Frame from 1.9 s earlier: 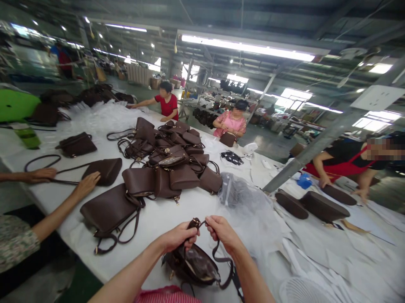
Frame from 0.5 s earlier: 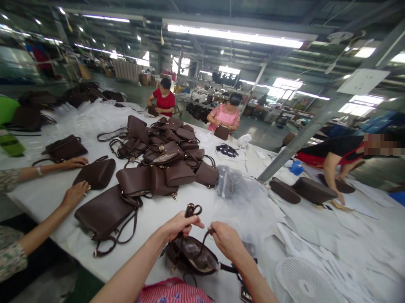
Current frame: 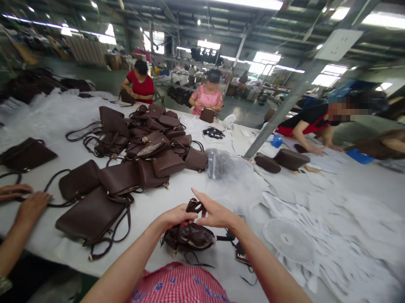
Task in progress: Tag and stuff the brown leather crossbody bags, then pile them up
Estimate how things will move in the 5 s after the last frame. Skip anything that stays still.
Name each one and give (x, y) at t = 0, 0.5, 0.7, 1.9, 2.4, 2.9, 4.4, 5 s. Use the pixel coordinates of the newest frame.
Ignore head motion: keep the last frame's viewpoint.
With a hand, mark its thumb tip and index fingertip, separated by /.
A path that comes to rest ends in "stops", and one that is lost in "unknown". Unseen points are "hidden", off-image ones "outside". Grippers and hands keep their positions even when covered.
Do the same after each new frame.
brown leather crossbody bag: (190, 237) (190, 235) (193, 230) (203, 228) (202, 226) (201, 224) (196, 233) (193, 234)
left hand: (199, 220)/(194, 220) (203, 229)/(200, 230) (201, 230)/(201, 229) (194, 211)/(185, 217) unknown
right hand: (200, 223)/(194, 190) (200, 226)/(193, 208) (200, 222)/(203, 217) unknown

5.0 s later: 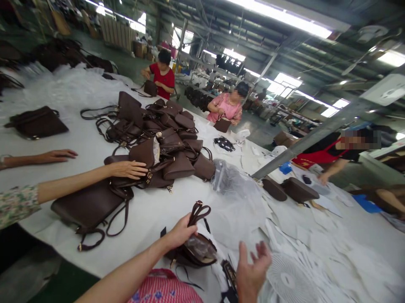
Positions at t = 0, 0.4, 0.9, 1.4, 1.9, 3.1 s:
thin white wrapping strip: (213, 237) (201, 237) (198, 256) (196, 247) (204, 231) (202, 235)
left hand: (196, 230)/(199, 223) (196, 233)/(199, 227) (198, 242)/(208, 219) (203, 226)/(206, 231) (200, 224)/(201, 232) (197, 230)/(200, 232)
right hand: (239, 240)/(247, 236) (202, 234)/(202, 246) (205, 228)/(200, 229) (205, 222)/(201, 225) (201, 244)/(202, 227) (202, 227)/(205, 226)

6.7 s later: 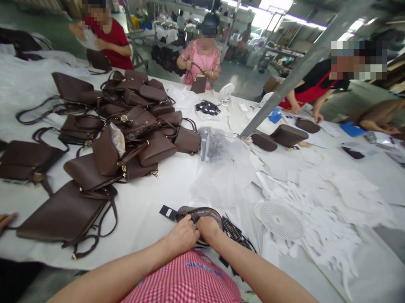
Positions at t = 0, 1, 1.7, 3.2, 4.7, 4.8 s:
brown leather crossbody bag: (199, 222) (208, 231) (206, 225) (202, 223) (204, 220) (204, 219)
left hand: (198, 236)/(194, 237) (216, 239)/(219, 239) (215, 229)/(219, 232) (213, 234)/(218, 235) (209, 218)/(209, 223) (207, 218)/(207, 223)

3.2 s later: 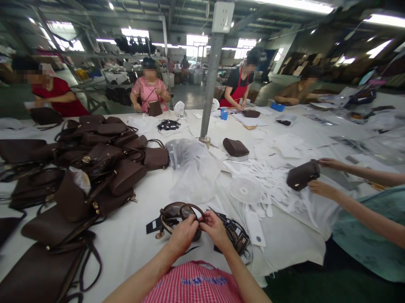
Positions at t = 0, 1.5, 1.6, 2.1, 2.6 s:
brown leather crossbody bag: (181, 221) (183, 219) (182, 218) (191, 223) (193, 219)
left hand: (194, 227)/(199, 226) (185, 215)/(186, 219) (183, 215)/(184, 219) (177, 214)/(177, 219) (176, 220)/(179, 210)
right hand: (199, 224)/(202, 218) (195, 222)/(196, 221) (195, 221)/(196, 220) (204, 223)/(205, 222) (209, 217)/(209, 217)

